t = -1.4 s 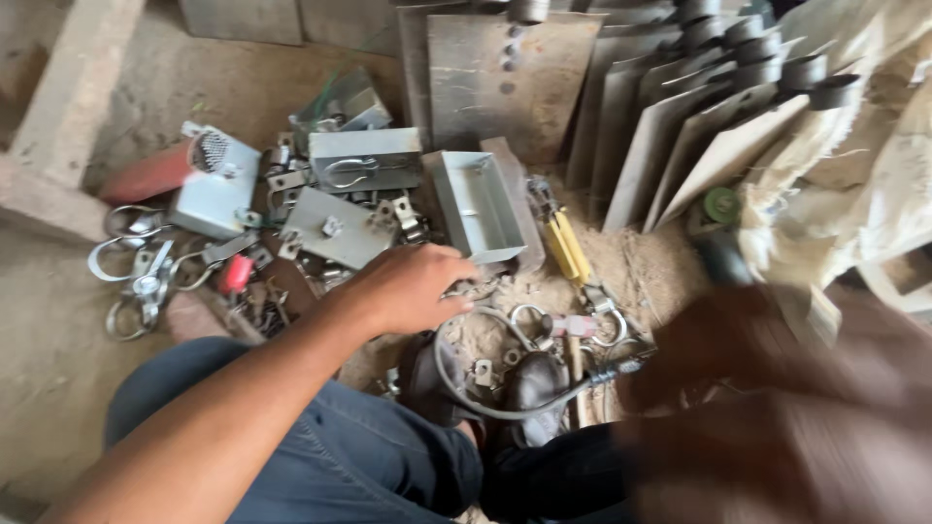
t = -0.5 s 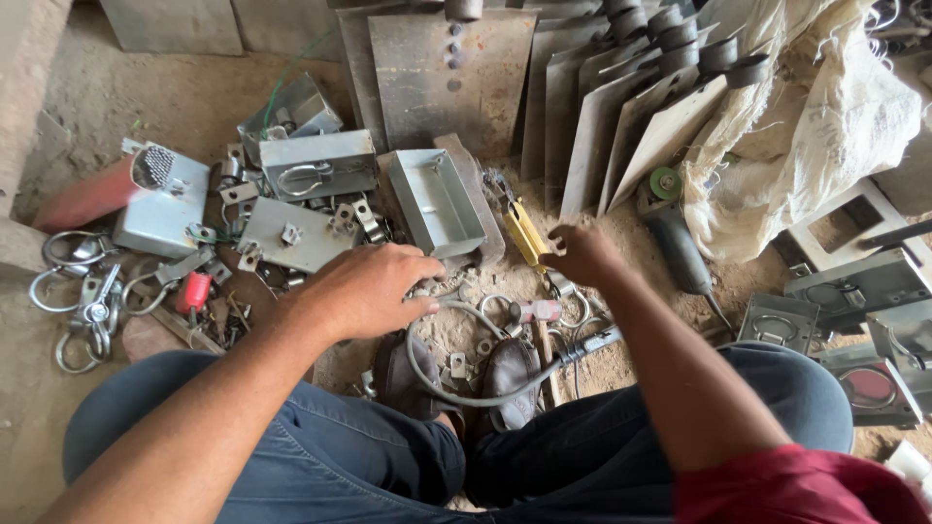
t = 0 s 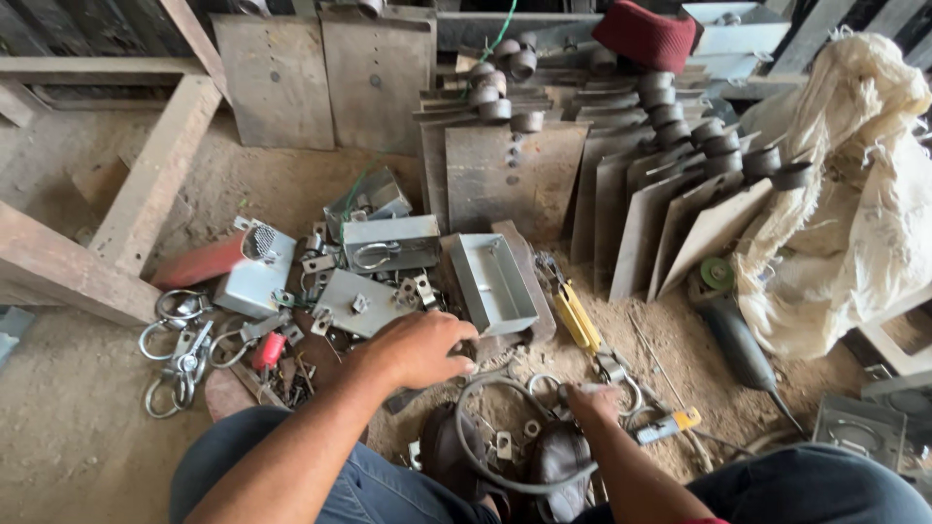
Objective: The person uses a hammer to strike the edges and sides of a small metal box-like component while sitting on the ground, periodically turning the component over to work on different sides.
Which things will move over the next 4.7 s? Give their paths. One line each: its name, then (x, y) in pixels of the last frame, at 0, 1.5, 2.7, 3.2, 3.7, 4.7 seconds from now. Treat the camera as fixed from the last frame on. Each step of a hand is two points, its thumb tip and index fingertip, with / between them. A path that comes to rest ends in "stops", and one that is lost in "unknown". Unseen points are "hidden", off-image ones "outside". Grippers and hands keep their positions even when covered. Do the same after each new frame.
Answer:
open rectangular metal box: (492, 284) (492, 284) (491, 290) (499, 292) (495, 312) (498, 303)
hammer with wooden handle: (593, 405) (669, 449) (569, 399) (579, 422) (586, 408) (623, 287)
left hand: (470, 371)/(472, 341) (459, 381)/(462, 354) (461, 302)/(467, 316) (503, 277)/(505, 256) (518, 300)/(522, 288) (519, 286)/(509, 286)
right hand: (564, 386)/(604, 379) (618, 285)/(600, 291) (540, 374)/(544, 387) (541, 378)/(547, 390) (540, 375)/(547, 390) (675, 321)/(634, 350)

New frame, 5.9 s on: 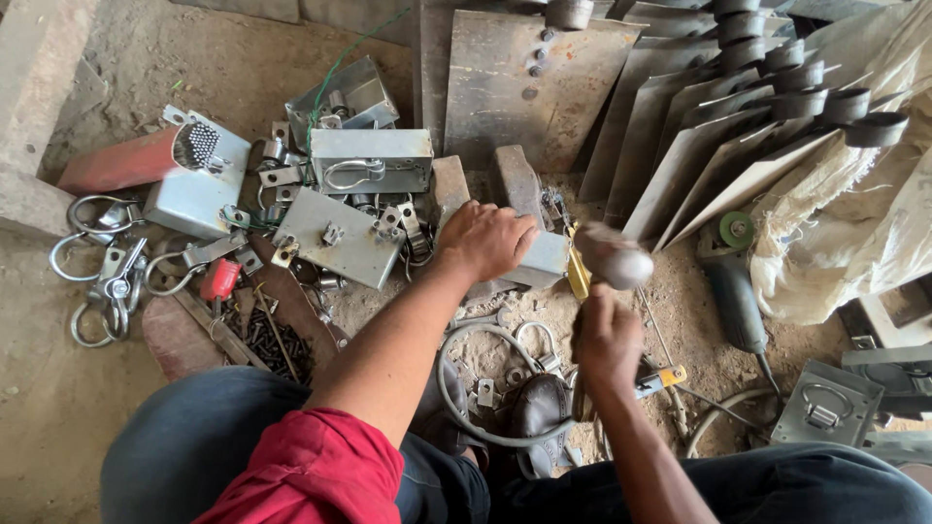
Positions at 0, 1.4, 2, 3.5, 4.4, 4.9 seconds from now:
hammer with wooden handle: (604, 294) (616, 276) (586, 293) (608, 276) (591, 296) (585, 301)
right hand: (602, 290)/(584, 330) (612, 275)/(589, 307) (584, 282)/(574, 328) (607, 277)/(586, 309) (592, 295)/(575, 336) (585, 295)/(566, 336)

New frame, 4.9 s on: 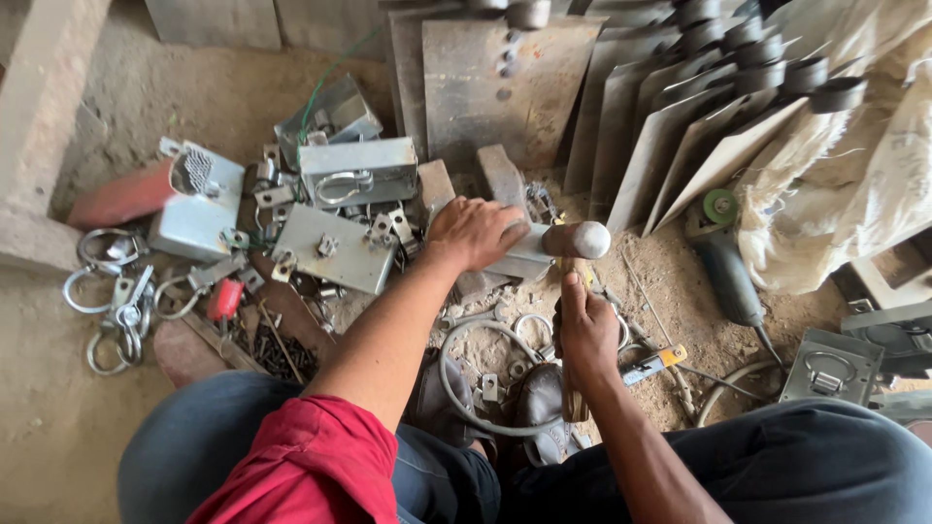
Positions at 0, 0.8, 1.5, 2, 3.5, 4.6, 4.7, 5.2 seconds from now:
open rectangular metal box: (495, 245) (493, 216) (480, 212) (484, 216) (478, 214) (478, 209) stops
hammer with wooden handle: (574, 284) (670, 295) (625, 280) (614, 260) (563, 273) (567, 264) (555, 274) (542, 277)
left hand: (529, 227)/(516, 221) (515, 250)/(500, 224) (500, 259)/(487, 248) (502, 264)/(491, 255) (502, 262)/(494, 249) (500, 260)/(490, 243) (502, 258)/(490, 239) (502, 257)/(486, 247)
right hand: (573, 278)/(559, 320) (680, 297)/(636, 318) (624, 272)/(600, 306) (639, 253)/(584, 285) (578, 255)/(548, 296) (583, 250)/(552, 289) (562, 258)/(539, 299) (556, 266)/(524, 296)

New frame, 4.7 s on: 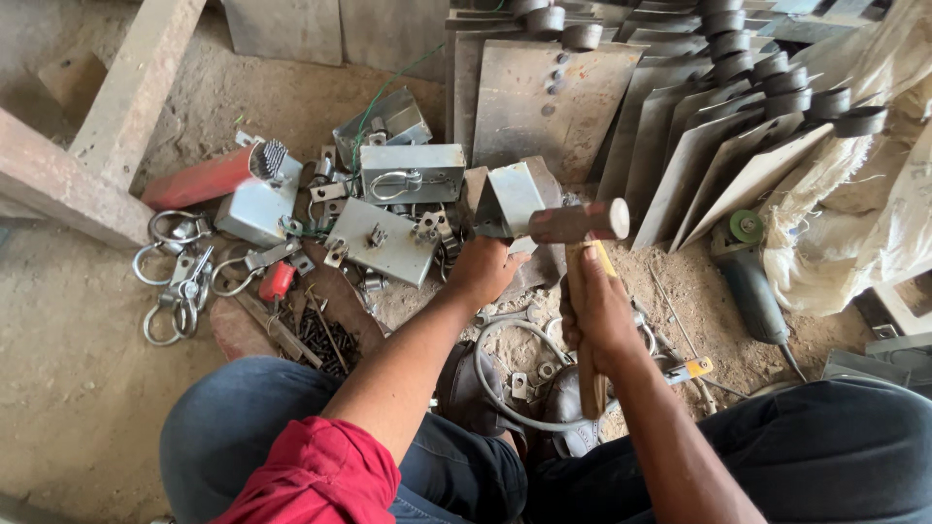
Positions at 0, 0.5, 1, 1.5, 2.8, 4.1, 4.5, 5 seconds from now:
open rectangular metal box: (510, 207) (509, 207) (513, 208) (517, 210) (510, 214) (489, 247) (494, 253) (496, 251)
hammer with wooden handle: (582, 269) (570, 271) (582, 268) (578, 269) (572, 265) (640, 266) (647, 266) (577, 290)
left hand: (529, 258)/(519, 240) (528, 258)/(514, 248) (531, 259)/(515, 251) (533, 262)/(518, 254) (528, 264)/(514, 258) (485, 194)/(487, 212) (506, 214)/(499, 223) (510, 216)/(502, 225)
right hand: (590, 254)/(565, 292) (584, 260)/(551, 288) (582, 258)/(567, 307) (573, 270)/(587, 300) (570, 269)/(568, 312) (633, 268)/(613, 302) (637, 279)/(615, 297) (571, 288)/(562, 316)

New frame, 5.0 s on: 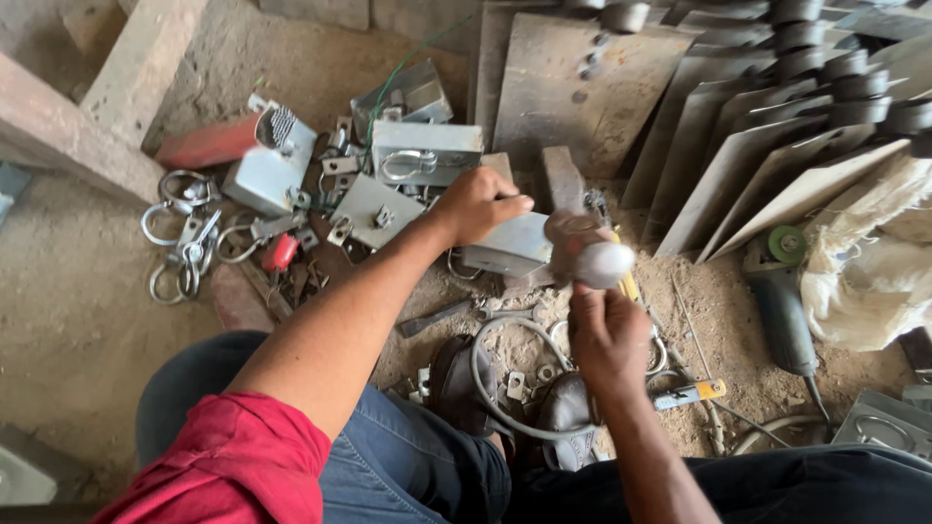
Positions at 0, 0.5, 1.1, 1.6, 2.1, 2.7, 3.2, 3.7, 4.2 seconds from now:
open rectangular metal box: (508, 242) (509, 244) (510, 247) (507, 248) (502, 243) (505, 243) (498, 220) (502, 228) (511, 240)
hammer with wooden handle: (591, 291) (606, 287) (607, 279) (583, 275) (584, 268) (598, 255) (607, 262) (601, 268) (583, 277)
left hand: (526, 205)/(517, 214) (527, 207)/(517, 214) (530, 208)/(523, 217) (526, 207)/(516, 221) (524, 202)/(518, 213) (519, 203)/(506, 216) (490, 151)/(494, 167) (492, 164)/(495, 183) (524, 181)/(512, 207)
right hand: (585, 288)/(573, 317) (602, 283)/(586, 317) (607, 275)/(585, 312) (576, 268)/(567, 309) (583, 262)/(562, 305) (598, 250)/(571, 291) (608, 254)/(583, 298) (596, 258)/(578, 297) (578, 277)/(568, 314)

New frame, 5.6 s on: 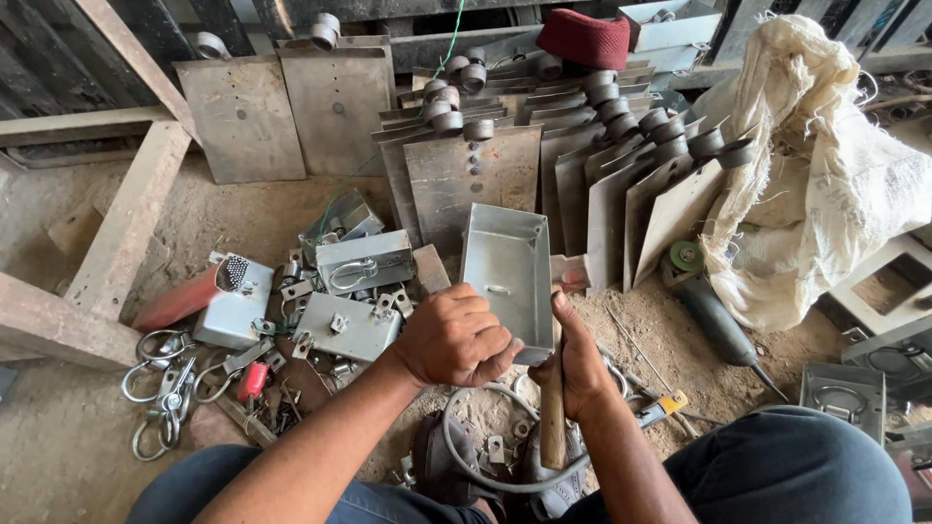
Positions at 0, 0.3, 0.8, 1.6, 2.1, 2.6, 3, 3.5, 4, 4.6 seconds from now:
open rectangular metal box: (505, 281) (506, 281) (476, 346) (418, 328) (423, 327) (424, 330) (425, 327) (430, 325) (429, 330) (427, 334)
hammer with wooden handle: (556, 327) (562, 319) (544, 320) (559, 319) (514, 350) (507, 354) (517, 354) (524, 336) (514, 349) (516, 351)
left hand: (519, 343)/(485, 349) (521, 341)/(488, 345) (488, 305)/(513, 305) (426, 306)/(428, 296) (435, 310)/(439, 301) (440, 316)/(440, 303) (441, 315)/(441, 301) (446, 314)/(446, 300) (446, 318)/(447, 305) (443, 322)/(445, 308)
right hand: (563, 297)/(530, 315) (550, 299)/(535, 320) (500, 341)/(522, 327) (577, 309)/(541, 317) (506, 338)/(498, 337) (501, 345)/(501, 346) (509, 344)/(515, 358) (517, 329)/(513, 351) (503, 338)/(509, 344) (505, 341)/(509, 354)

